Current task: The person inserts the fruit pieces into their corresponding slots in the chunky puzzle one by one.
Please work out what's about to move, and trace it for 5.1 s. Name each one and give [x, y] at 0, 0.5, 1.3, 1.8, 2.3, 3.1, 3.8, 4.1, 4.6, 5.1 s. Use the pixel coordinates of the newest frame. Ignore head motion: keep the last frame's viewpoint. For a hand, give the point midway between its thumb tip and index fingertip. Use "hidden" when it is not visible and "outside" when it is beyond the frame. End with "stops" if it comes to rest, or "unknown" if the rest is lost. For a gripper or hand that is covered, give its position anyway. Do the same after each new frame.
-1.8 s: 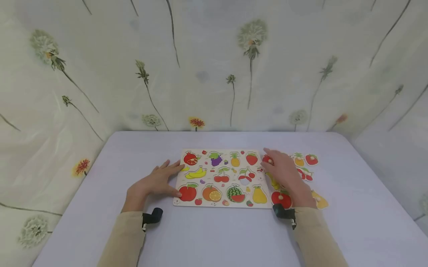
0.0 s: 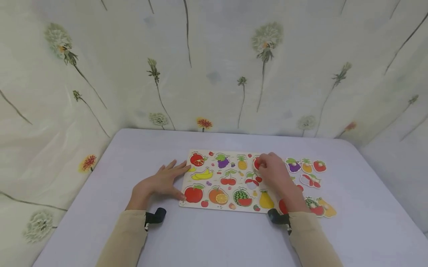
red pomegranate puzzle piece: [258, 162] [246, 163] [226, 162] [213, 164] [204, 161] [196, 159] stops
right hand: [264, 164] [252, 165] [232, 163] [221, 164] [210, 161] [203, 156] [201, 157] [201, 157] [205, 158] [219, 157]

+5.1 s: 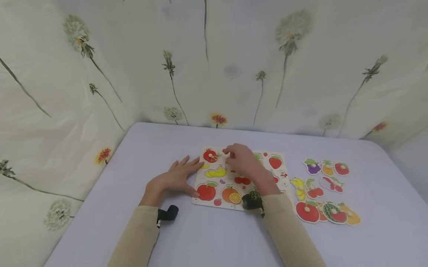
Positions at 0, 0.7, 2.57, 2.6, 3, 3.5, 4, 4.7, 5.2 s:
purple grape puzzle piece: [312, 167] [312, 167] [312, 167] [312, 167] [311, 167] [310, 166] [306, 161] [286, 155] [274, 153]
right hand: [233, 155] [257, 149] [311, 157] [312, 157] [314, 160] [316, 164] [311, 160] [291, 152] [280, 151]

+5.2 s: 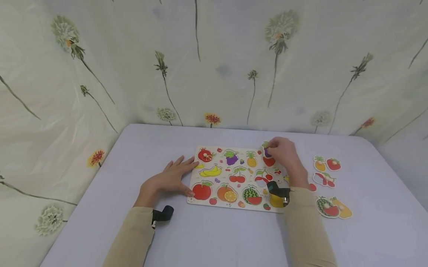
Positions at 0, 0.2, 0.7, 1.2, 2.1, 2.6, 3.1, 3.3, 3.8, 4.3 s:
purple grape puzzle piece: [267, 151] [262, 151] [249, 153] [238, 155] [230, 158] stops
right hand: [273, 149] [268, 149] [254, 151] [244, 152] [235, 155] [234, 156] [235, 157] [237, 156] [256, 148] [268, 149]

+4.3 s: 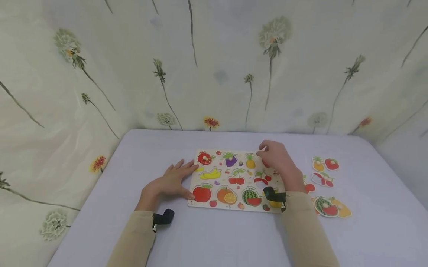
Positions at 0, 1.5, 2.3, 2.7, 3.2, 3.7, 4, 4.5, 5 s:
yellow banana puzzle piece: hidden [291, 183] [293, 182] [282, 179] [262, 175] [241, 173] [229, 174] [219, 174] [212, 175]
right hand: [266, 151] [295, 182] [299, 179] [288, 175] [272, 170] [250, 170] [237, 170] [227, 171] [223, 172]

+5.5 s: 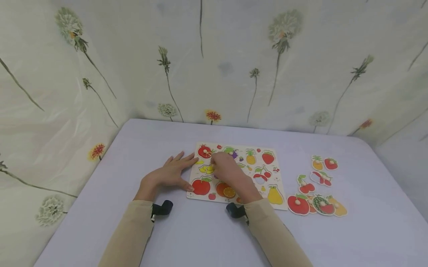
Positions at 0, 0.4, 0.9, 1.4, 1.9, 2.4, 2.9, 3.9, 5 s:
right hand: [219, 166] [217, 166] [215, 165] [214, 164] [215, 163] [231, 156] [253, 155] [285, 167] [306, 181]

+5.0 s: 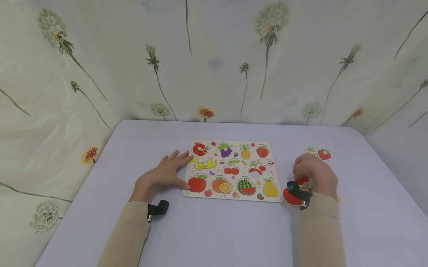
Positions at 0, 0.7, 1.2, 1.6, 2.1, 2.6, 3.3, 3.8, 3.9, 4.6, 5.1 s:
red cherry pair puzzle piece: [301, 177] [298, 173] [291, 169] [283, 166] [266, 164] [255, 164] [237, 166] [233, 166] stops
right hand: [301, 174] [298, 171] [294, 167] [286, 164] [271, 161] [258, 160] [242, 164] [237, 164] [235, 164] [234, 165] [252, 156]

